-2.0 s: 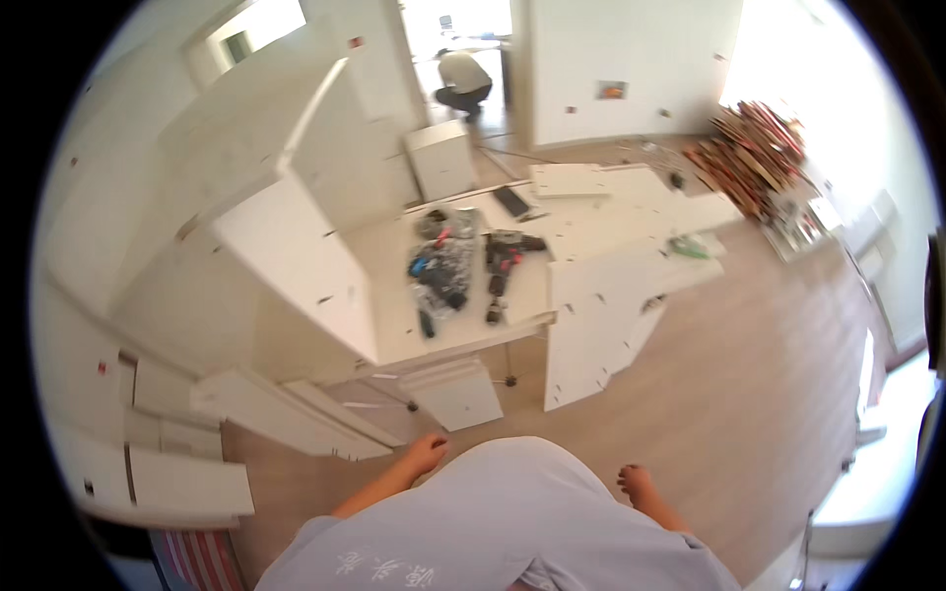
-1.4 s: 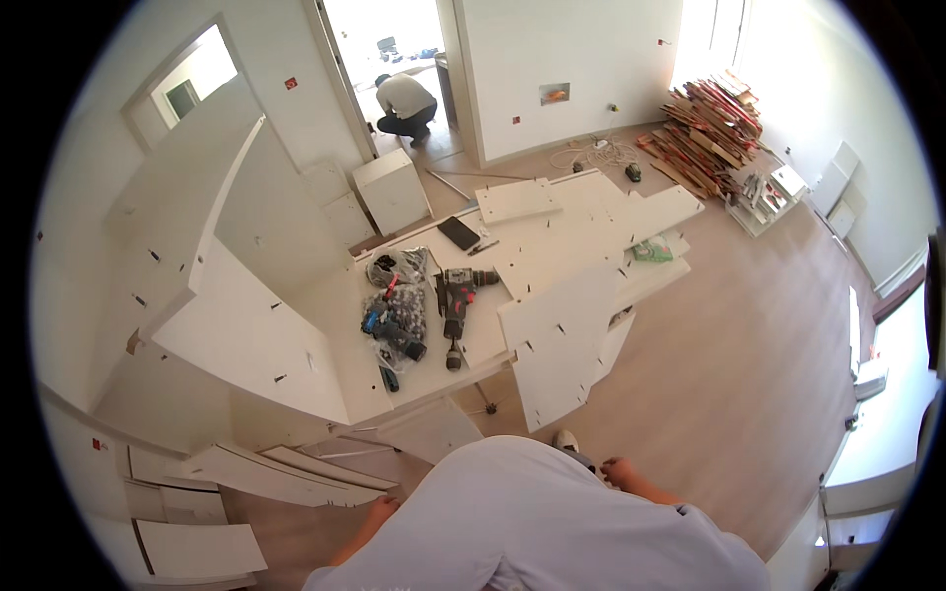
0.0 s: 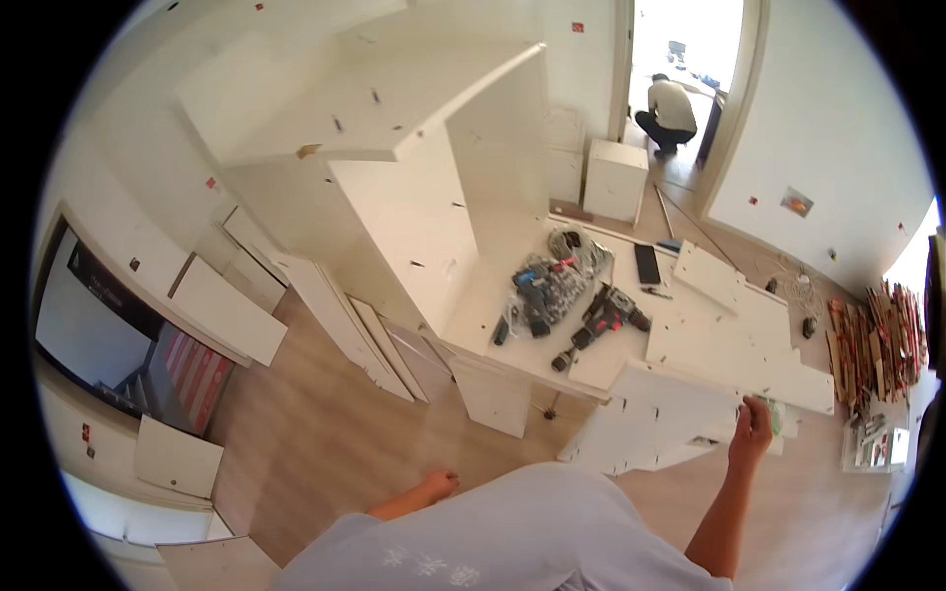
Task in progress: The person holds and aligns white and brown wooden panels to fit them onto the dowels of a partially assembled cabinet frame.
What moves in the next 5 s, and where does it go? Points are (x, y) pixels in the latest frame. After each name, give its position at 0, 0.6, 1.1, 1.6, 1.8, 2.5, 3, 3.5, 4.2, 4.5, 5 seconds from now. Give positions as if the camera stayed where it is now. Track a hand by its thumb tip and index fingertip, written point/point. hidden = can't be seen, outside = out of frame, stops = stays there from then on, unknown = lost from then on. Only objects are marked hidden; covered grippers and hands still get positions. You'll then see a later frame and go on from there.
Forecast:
small white panel with holes and pins: (709, 276) (709, 276) (709, 276) (709, 276) (709, 276) (710, 277) (700, 280) (721, 261) (415, 421) (342, 442) (393, 370)
left hand: (460, 482)/(458, 478) (462, 468)/(460, 465) (457, 469)/(454, 466) (470, 504)/(468, 501) (492, 544)/(488, 542) (511, 563)/(508, 561) outside/(511, 587) (510, 571)/(504, 565) (418, 488)/(415, 449) (346, 484)/(339, 454) (340, 393)/(341, 360)
right hand: (746, 410)/(747, 401) (748, 441)/(750, 433) (759, 445)/(762, 437) (755, 334)/(756, 337) (734, 320)/(738, 324) (726, 309)/(733, 316) (717, 306)/(721, 309) (733, 274)/(732, 274) (525, 460)/(509, 433) (483, 464)/(463, 438) (429, 432)/(423, 399)

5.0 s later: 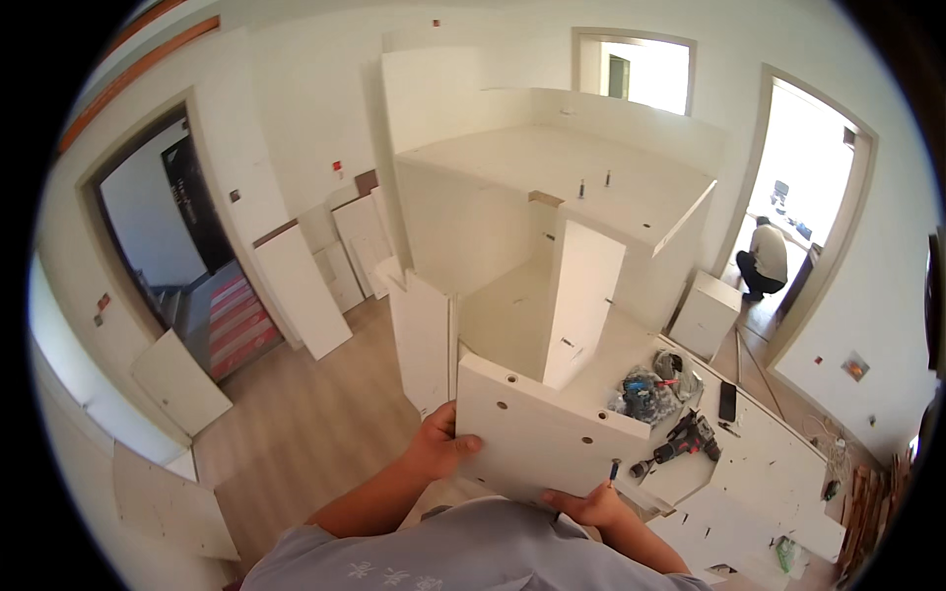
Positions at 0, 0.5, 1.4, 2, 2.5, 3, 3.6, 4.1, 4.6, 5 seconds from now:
small white panel with holes and pins: (547, 436) (752, 259) (638, 119) (649, 120) (603, 101) (593, 111) stops
left hand: (479, 440)/(485, 408) (473, 434)/(474, 435) (388, 433)/(390, 437) (361, 458)/(360, 455) (393, 442)/(394, 445) (377, 439)/(375, 442) (383, 456)/(382, 453) (428, 459)/(424, 459) unknown
right hand: (543, 500)/(547, 468) (762, 348)/(783, 316) (662, 150)/(690, 138) (672, 139)/(699, 131) (625, 136)/(653, 116) (615, 154)/(641, 147) (621, 256)/(627, 221) (607, 248)/(616, 218) stops

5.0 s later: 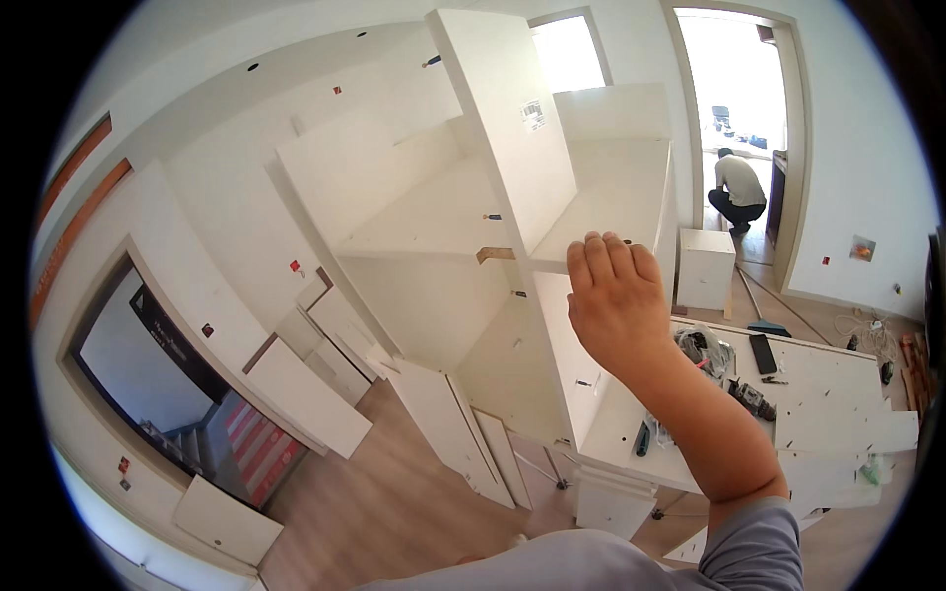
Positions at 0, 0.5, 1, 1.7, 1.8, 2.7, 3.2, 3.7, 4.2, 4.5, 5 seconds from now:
right hand: (589, 285)/(586, 250) (592, 286)/(587, 253) (597, 281)/(587, 254) (599, 268)/(585, 251) (603, 268)/(590, 248) (598, 257)/(612, 241) (621, 210)/(648, 217) (611, 215)/(630, 207) (618, 214)/(624, 200) (621, 213)/(615, 197) (570, 245)/(588, 212)

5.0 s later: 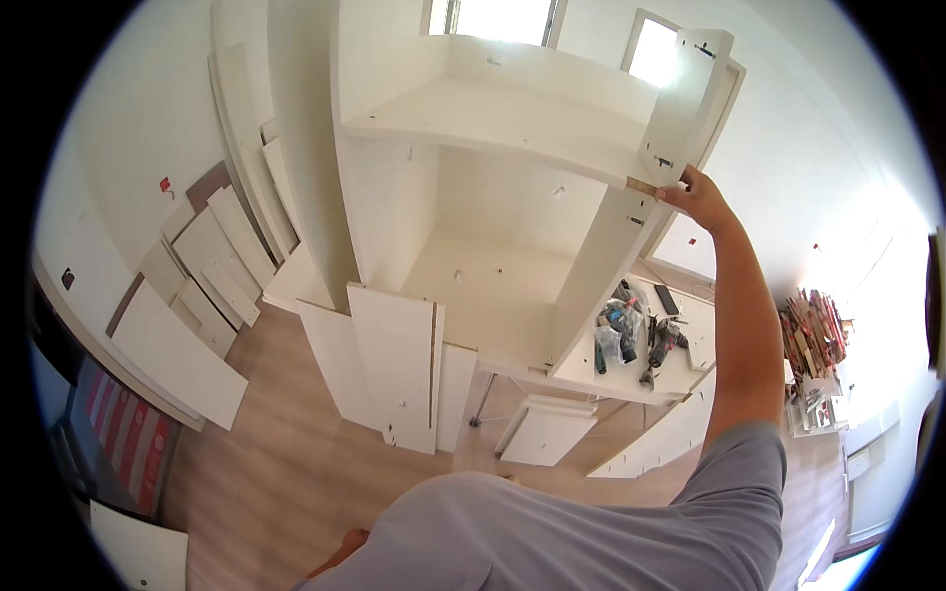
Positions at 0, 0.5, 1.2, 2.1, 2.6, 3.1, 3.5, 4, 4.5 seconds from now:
right hand: (659, 192)/(660, 171) (664, 192)/(664, 171) (669, 191)/(671, 175) (693, 185)/(695, 172) unknown

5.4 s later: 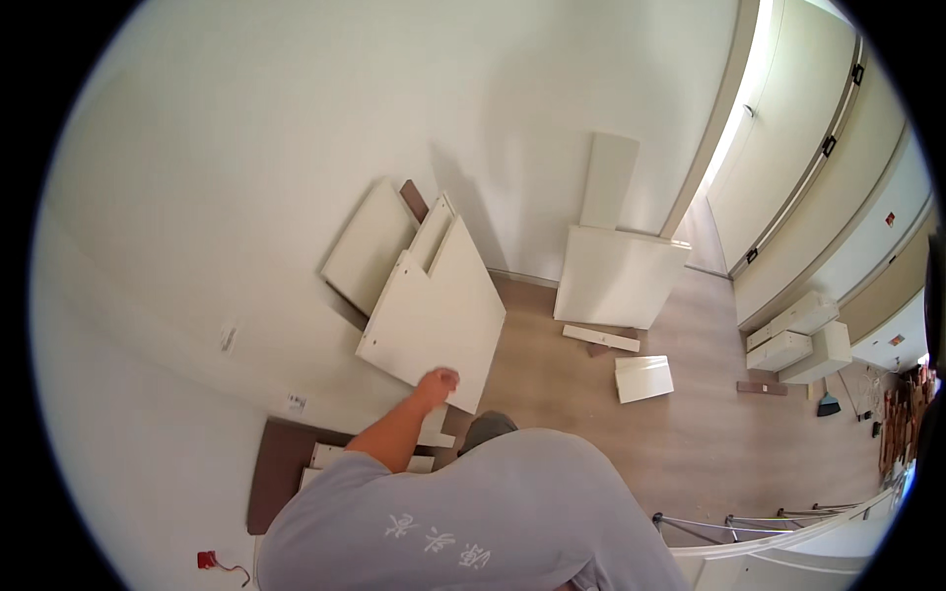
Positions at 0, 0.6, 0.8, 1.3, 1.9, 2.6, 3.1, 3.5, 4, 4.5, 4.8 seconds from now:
long narrow brown wooden panel: (415, 202) (430, 207) (430, 204) (469, 183) (555, 207) outside outside hidden hidden hidden hidden
left hand: (452, 379)/(454, 377) (419, 191)/(414, 188) (421, 188)/(421, 186) (459, 162)/(462, 153) (552, 203)/(567, 206) (587, 555)/(582, 577) unknown
right hand: (631, 507)/(632, 505) (641, 451)/(641, 452) (630, 445)/(632, 446) (611, 429)/(612, 431) (532, 478)/(535, 481) (480, 566)/(488, 573) outside unknown

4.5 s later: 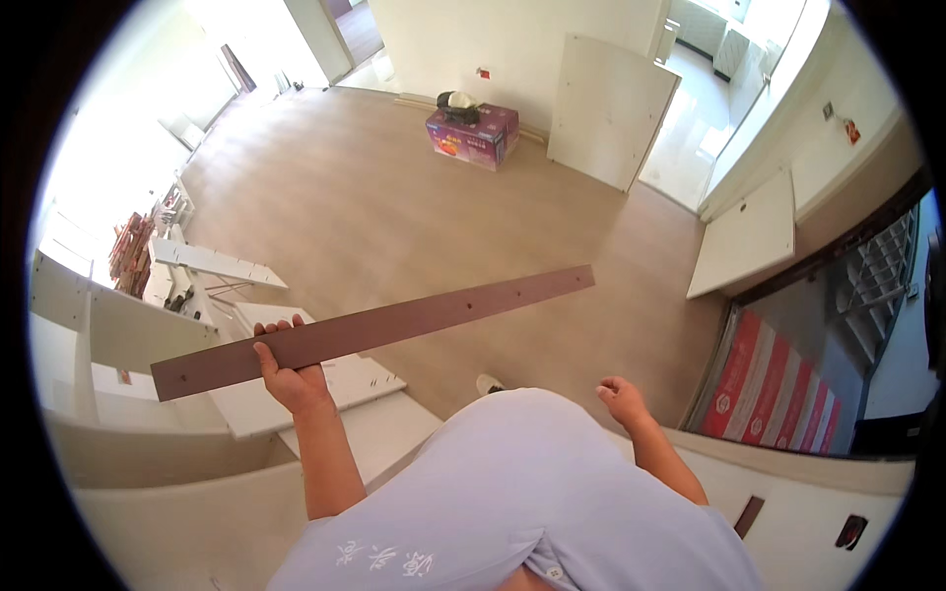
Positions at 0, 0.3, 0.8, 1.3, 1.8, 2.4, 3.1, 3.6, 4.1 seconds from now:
long narrow brown wooden panel: (387, 325) (405, 258) (408, 165) (311, 130) (195, 134) (132, 281) (115, 318) (121, 337) (126, 348)
left hand: (255, 345)/(259, 330) (256, 286)/(264, 272) (311, 286)/(321, 279) (302, 269)/(316, 265) (239, 240)/(230, 246) (160, 247)/(158, 259) (122, 297)/(127, 316) (125, 317)/(132, 336) (129, 330)/(136, 350)
right hand: (599, 389)/(604, 382) (551, 273)/(541, 268) (414, 115)/(408, 111) (273, 112)/(275, 101) (194, 111)/(192, 105) (168, 202)/(165, 210) (198, 205)/(199, 208) (196, 221)/(197, 224) (191, 241)/(192, 245)

